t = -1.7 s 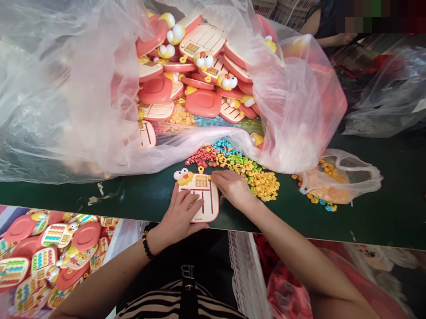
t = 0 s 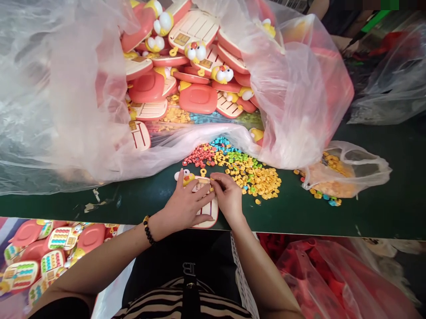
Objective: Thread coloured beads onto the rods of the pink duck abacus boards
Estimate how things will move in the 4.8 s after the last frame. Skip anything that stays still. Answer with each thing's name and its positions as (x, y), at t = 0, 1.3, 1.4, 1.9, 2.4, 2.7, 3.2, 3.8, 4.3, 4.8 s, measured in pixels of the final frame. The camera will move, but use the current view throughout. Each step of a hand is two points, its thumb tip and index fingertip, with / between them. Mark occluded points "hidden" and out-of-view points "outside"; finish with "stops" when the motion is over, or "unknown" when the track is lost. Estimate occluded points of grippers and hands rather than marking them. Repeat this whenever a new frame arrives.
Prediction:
left hand: (213, 217)/(214, 197) (209, 230)/(202, 205) (209, 229)/(202, 206) (206, 224)/(200, 199) (210, 229)/(198, 195) (211, 229)/(197, 202) (206, 223)/(199, 191) (209, 223)/(206, 195) (209, 223)/(206, 194) (209, 219)/(204, 191)
right hand: (212, 179)/(208, 177) (210, 196)/(207, 183) (209, 200)/(206, 185) (210, 200)/(202, 188) (215, 178)/(210, 176) (211, 195)/(204, 188) (215, 204)/(208, 187) (236, 158)/(232, 155) (226, 159)/(220, 156) (206, 205)/(201, 183)

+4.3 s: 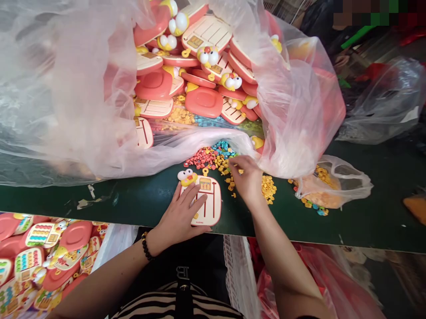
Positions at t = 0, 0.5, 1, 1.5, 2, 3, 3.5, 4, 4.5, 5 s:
blue bead: hidden hidden (208, 202) (206, 202) (204, 202) (204, 202) (205, 207) (203, 212) stops
left hand: (208, 226)/(207, 197) (208, 222)/(206, 193) (213, 224)/(211, 194) (211, 218)/(208, 195) (211, 217)/(205, 183) (209, 219)/(207, 196) (210, 221)/(205, 185) (208, 223)/(206, 192) (208, 223)/(209, 197) (208, 221)/(207, 192)
right hand: (230, 164)/(224, 160) (207, 208)/(204, 186) (240, 174)/(235, 171) (213, 179)/(207, 171) (212, 189)/(201, 177) (211, 181)/(203, 177) (213, 198)/(205, 181) (231, 155)/(225, 152) (229, 150)/(226, 151) (211, 195)/(207, 185)

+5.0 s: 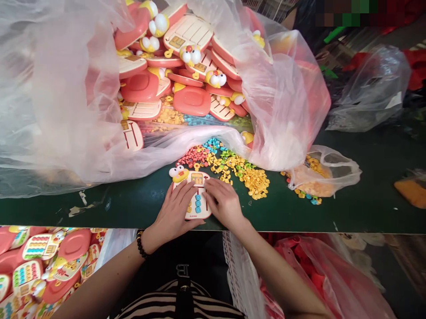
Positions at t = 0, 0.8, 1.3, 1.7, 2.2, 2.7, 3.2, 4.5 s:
green bead: hidden hidden (207, 196) (206, 196) (207, 197) (207, 209) stops
green bead: hidden hidden hidden hidden (206, 176) (207, 201) stops
right hand: (204, 192)/(199, 183) (221, 172)/(217, 169) (223, 173)/(216, 171) (223, 165)/(219, 164) (207, 182)/(201, 178) (224, 158)/(220, 158) (228, 159)/(223, 155) (207, 181)/(199, 176)

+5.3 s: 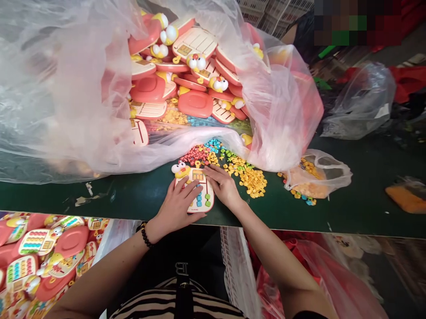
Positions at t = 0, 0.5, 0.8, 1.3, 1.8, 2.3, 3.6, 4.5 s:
green bead: (207, 178) (208, 185) (208, 184) (208, 185) (208, 185) (208, 185) (208, 193) (208, 192)
small clear plastic piece: hidden hidden hidden hidden hidden hidden (219, 180) (207, 170)
right hand: (208, 178)/(200, 174) (224, 153)/(219, 156) (226, 158)/(218, 153) (224, 161)/(219, 157) (207, 167)/(202, 169) (211, 180)/(202, 178) (220, 178)/(219, 175) (208, 173)/(202, 169)

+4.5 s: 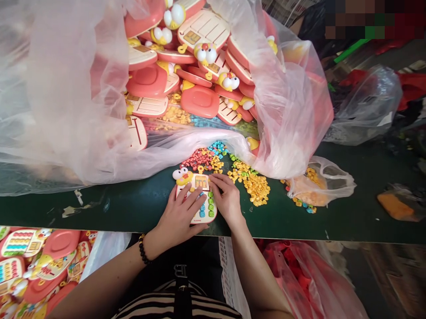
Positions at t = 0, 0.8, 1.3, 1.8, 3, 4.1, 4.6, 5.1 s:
pink duck abacus board: (198, 197) (198, 198) (193, 198) (15, 316) hidden hidden hidden hidden
pink duck abacus board: hidden hidden hidden hidden hidden (192, 207) (192, 207) (201, 203)
small clear plastic piece: (210, 178) (210, 177) (205, 175) (217, 206) (219, 209) (217, 206) (217, 206) hidden
left hand: (205, 222)/(206, 198) (206, 221)/(207, 197) (201, 224)/(201, 201) (63, 289)/(26, 312) (283, 106)/(276, 101) (198, 225)/(199, 207) (198, 237)/(201, 214) (211, 230)/(211, 210)
right hand: (211, 181)/(205, 176) (207, 179)/(207, 179) (204, 178)/(202, 178) (228, 215)/(220, 210) (231, 217)/(222, 214) (205, 178)/(197, 173) (206, 162)/(202, 161) (212, 186)/(204, 184)

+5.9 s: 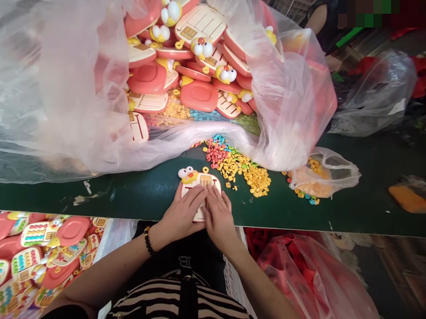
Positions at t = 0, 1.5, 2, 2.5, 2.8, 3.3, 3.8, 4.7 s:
red bead: hidden (215, 177) (226, 171) (213, 175) (213, 176) (212, 182) (212, 188) hidden
left hand: (208, 218)/(209, 192) (206, 221)/(198, 186) (206, 221)/(198, 187) (205, 219)/(198, 188) (206, 223)/(199, 192) (204, 219)/(201, 191) (203, 222)/(200, 196) (203, 225)/(199, 187)
right hand: (205, 205)/(202, 186) (211, 176)/(218, 176) (220, 171)/(223, 171) (212, 186)/(210, 174) (213, 182)/(207, 174) (202, 202)/(193, 184) (217, 179)/(211, 167) (216, 163)/(213, 162)

